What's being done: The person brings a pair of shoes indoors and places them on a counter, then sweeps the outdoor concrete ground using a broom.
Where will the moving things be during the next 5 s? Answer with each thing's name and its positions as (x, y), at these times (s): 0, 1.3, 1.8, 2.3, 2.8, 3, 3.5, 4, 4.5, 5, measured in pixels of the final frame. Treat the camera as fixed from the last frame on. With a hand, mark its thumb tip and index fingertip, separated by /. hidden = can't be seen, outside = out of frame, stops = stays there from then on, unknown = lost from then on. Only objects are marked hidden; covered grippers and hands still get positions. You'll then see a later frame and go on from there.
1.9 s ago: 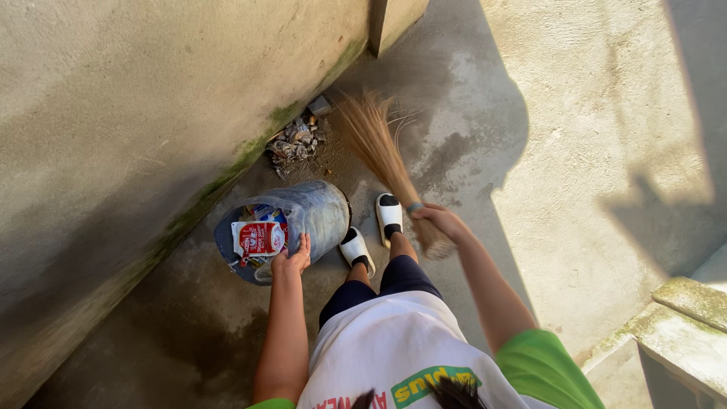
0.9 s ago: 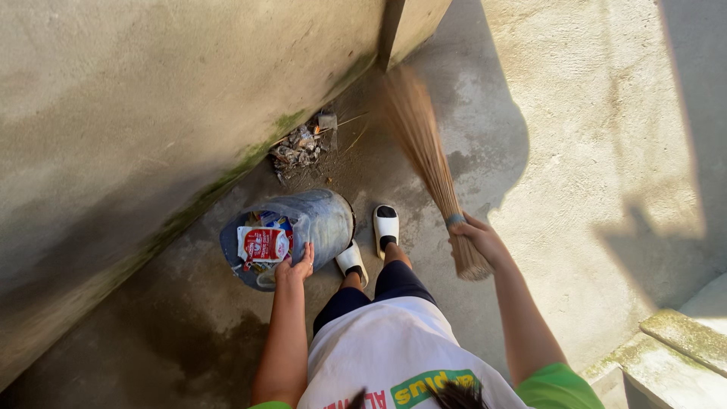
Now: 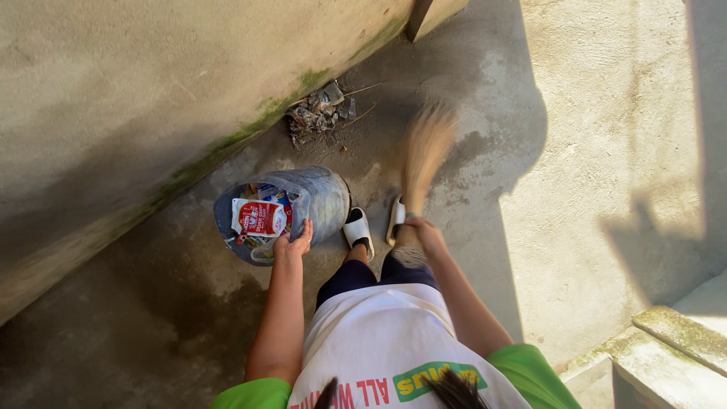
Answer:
stick broom: (420, 180) (395, 276) (379, 234) (341, 250) (277, 292) (296, 244) (364, 282) (408, 231) (446, 184) (488, 157)
blue plastic container of trash: (284, 214) (306, 320) (289, 346) (282, 356) (280, 361) (277, 365) (274, 349) (288, 300) (308, 267) (320, 231)
left hand: (291, 230)/(305, 226) (311, 333)/(325, 325) (302, 352)/(318, 345) (293, 367)/(304, 354) (291, 369)/(309, 358) (291, 370)/(300, 358) (288, 352)/(304, 342) (300, 311)/(313, 305) (312, 283)/(327, 280) (321, 245)/(337, 243)
right hand: (409, 218)/(403, 219) (450, 304)/(442, 295) (413, 269)/(415, 245) (368, 280)/(370, 271) (319, 309)/(320, 302) (322, 260)/(322, 264) (406, 299)/(402, 291) (450, 261)/(450, 238) (479, 211)/(478, 193) (480, 207)/(479, 202)

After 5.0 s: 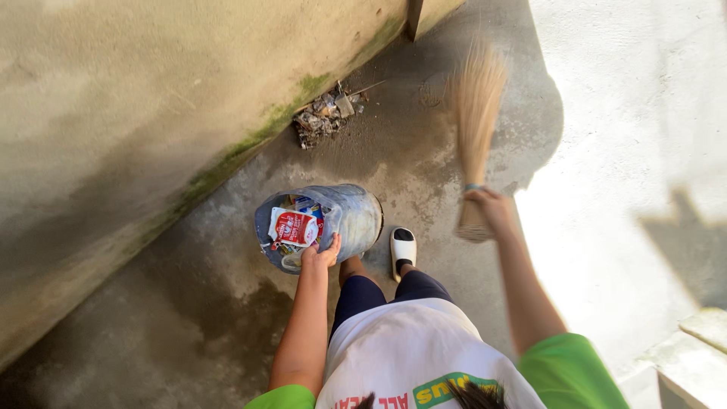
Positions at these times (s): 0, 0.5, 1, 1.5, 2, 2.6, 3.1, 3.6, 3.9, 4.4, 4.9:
stick broom: (475, 142) (435, 146) (351, 136) (464, 142) (501, 101) (502, 80) (481, 86) (557, 16) (476, 73) (584, 108) (516, 137)
blue plastic container of trash: (316, 226) (300, 186) (277, 182) (301, 166) (369, 111) (423, 76) (390, 73) stops
left hand: (319, 241)/(335, 238) (301, 200)/(317, 197) (279, 191)/(296, 191) (302, 171)/(319, 179) (375, 109)/(385, 112) (408, 65)/(391, 62) (382, 50)/(365, 38) (369, 71)/(354, 63) (358, 97)/(348, 94) (396, 96)/(390, 94) (369, 114)/(364, 110)
right hand: (469, 193)/(470, 189) (446, 188)/(452, 183) (360, 177)/(367, 173) (473, 208)/(473, 198) (492, 162)/(494, 157) (464, 141)/(478, 141) (458, 140)/(468, 140) (520, 70)/(531, 74) (472, 133)/(481, 121) (548, 150)/(555, 153) (521, 206)/(524, 197)

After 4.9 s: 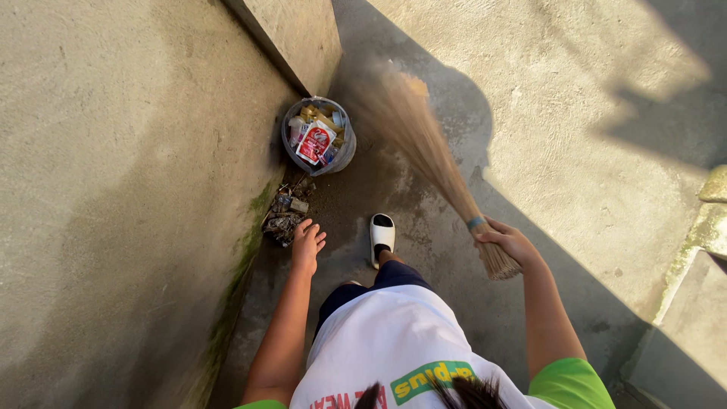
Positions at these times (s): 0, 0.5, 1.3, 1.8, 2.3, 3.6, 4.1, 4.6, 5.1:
stick broom: (441, 176) (366, 255) (347, 326) (413, 386) (394, 387) (322, 402) (383, 406) (369, 396) (412, 374)
left hand: (314, 226)/(309, 220) (314, 289)/(312, 279) (331, 350)/(332, 342) outside (394, 405)/(396, 405) (329, 404)/(329, 405) outside (384, 391)/(385, 402) outside/(404, 382)
right hand: (479, 235)/(479, 218) (385, 302)/(390, 289) (353, 371)/(356, 363) outside outside outside outside outside outside/(446, 396)

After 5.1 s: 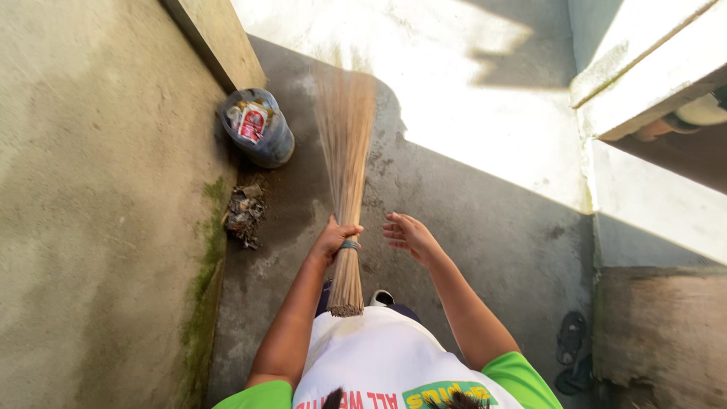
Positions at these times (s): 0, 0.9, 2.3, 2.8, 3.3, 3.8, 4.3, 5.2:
stick broom: (346, 193) (291, 92) (316, 89) (346, 5) outside outside outside outside
left hand: (359, 225)/(348, 217) (309, 109)/(325, 123) (317, 103)/(332, 119) (343, 20)/(344, 37) outside outside outside outside
right hand: (394, 215)/(387, 218) (331, 159)/(353, 141) (362, 153)/(383, 151) (396, 77)/(408, 82) outside outside outside outside

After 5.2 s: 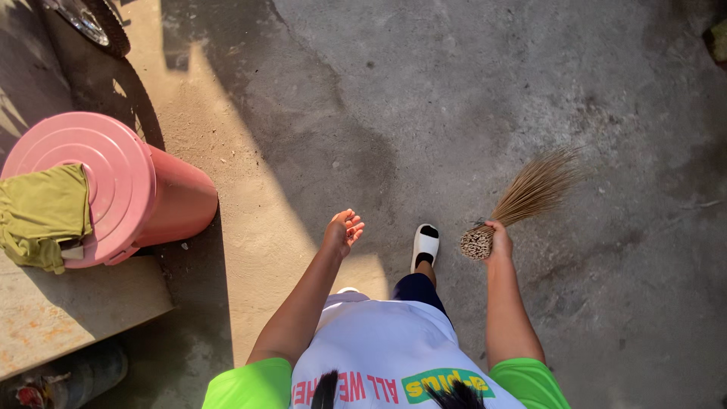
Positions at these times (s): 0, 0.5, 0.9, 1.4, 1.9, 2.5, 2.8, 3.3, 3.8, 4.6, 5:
stick broom: (517, 204) (377, 127) (470, 15) (310, 65) (353, 68) (309, 79) (329, 132) (264, 52) (136, 25) (134, 86) (83, 23)
pink lidded bin: (104, 191) (104, 191) (104, 191) (104, 191) (104, 191) (104, 191) (104, 191) (104, 191) (104, 191) (104, 191) (84, 184)
left hand: (349, 211)/(352, 214) (371, 159)/(376, 163) (373, 83)/(377, 89) (331, 119)/(335, 120) (346, 108)/(348, 108) (378, 154)/(380, 150) (369, 167)/(371, 164) (332, 175)/(334, 170) (254, 154)/(258, 151) (168, 177)/(192, 176) (146, 176)/(161, 173)
right hand: (485, 220)/(481, 223) (431, 150)/(423, 158) (471, 52)/(466, 57) (339, 63)/(340, 73) (381, 4)/(384, 26) (338, 37)/(328, 50) (333, 91)/(338, 97) (290, 5)/(290, 25) (151, 6)/(160, 17) (151, 66)/(161, 78) outside

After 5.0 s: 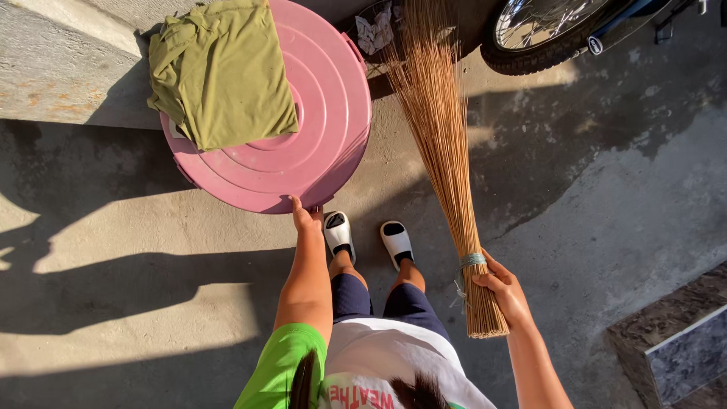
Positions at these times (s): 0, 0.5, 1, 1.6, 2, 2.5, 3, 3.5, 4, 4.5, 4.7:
stick broom: (450, 182) (469, 185) (384, 254) (406, 261) (266, 322) (332, 253) (304, 174) (364, 281) (456, 218) (391, 168) (437, 121)
pink lidded bin: (268, 108) (297, 200) (338, 317) (355, 362) (359, 375) stops
left hand: (285, 190)/(297, 188) (286, 272)/(301, 248) (328, 406)/(343, 369) outside (360, 399)/(350, 400) (350, 353)/(341, 351) (357, 349)/(348, 346) (379, 341)/(369, 336) (434, 341)/(424, 334) (454, 350)/(444, 344) (464, 310)/(454, 304)
right hand: (476, 282)/(477, 252) (525, 258)/(513, 230) (461, 289)/(446, 265) (442, 278)/(438, 278) (324, 316)/(324, 314) (373, 278)/(367, 274) (338, 188)/(336, 192) (420, 270)/(421, 275) (518, 248)/(506, 223) (433, 164)/(435, 166) (477, 137)/(470, 134)

